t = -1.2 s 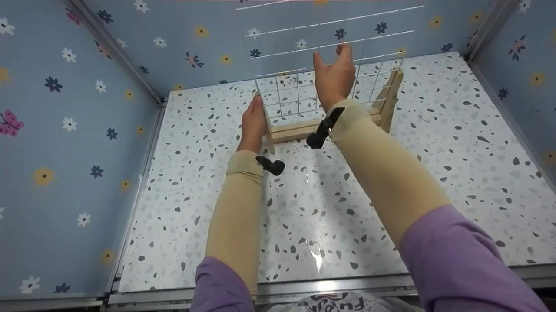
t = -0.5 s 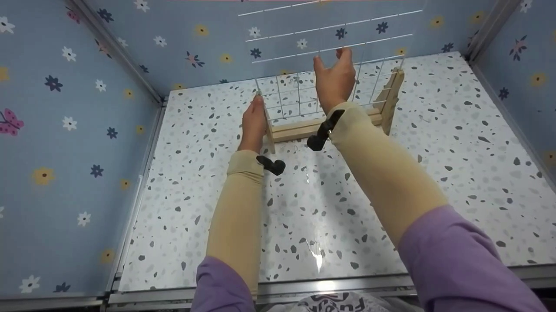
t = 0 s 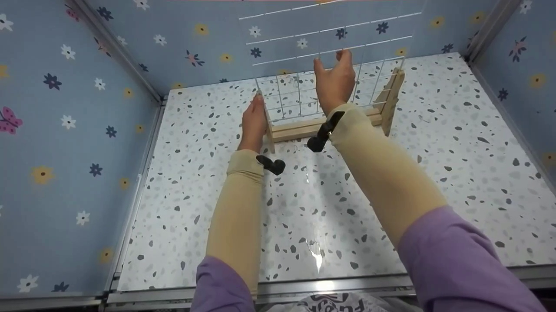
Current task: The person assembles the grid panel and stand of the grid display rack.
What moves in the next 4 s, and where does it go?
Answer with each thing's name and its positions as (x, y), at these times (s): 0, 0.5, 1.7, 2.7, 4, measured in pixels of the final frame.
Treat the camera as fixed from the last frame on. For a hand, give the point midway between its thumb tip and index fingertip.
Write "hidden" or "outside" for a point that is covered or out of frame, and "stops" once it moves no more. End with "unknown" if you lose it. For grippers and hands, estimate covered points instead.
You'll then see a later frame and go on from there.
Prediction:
right hand: (318, 52) (319, 55) (318, 62) (318, 67) (317, 72)

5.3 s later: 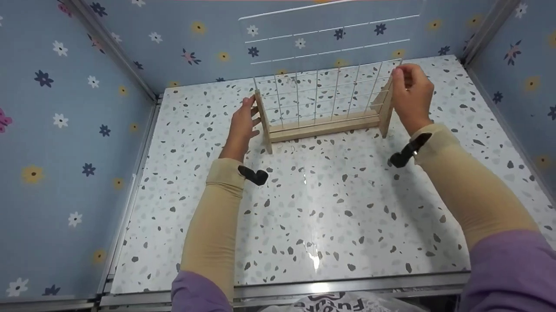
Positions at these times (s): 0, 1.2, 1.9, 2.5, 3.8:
left hand: (246, 93) (245, 89) (246, 85) (245, 80) (268, 82)

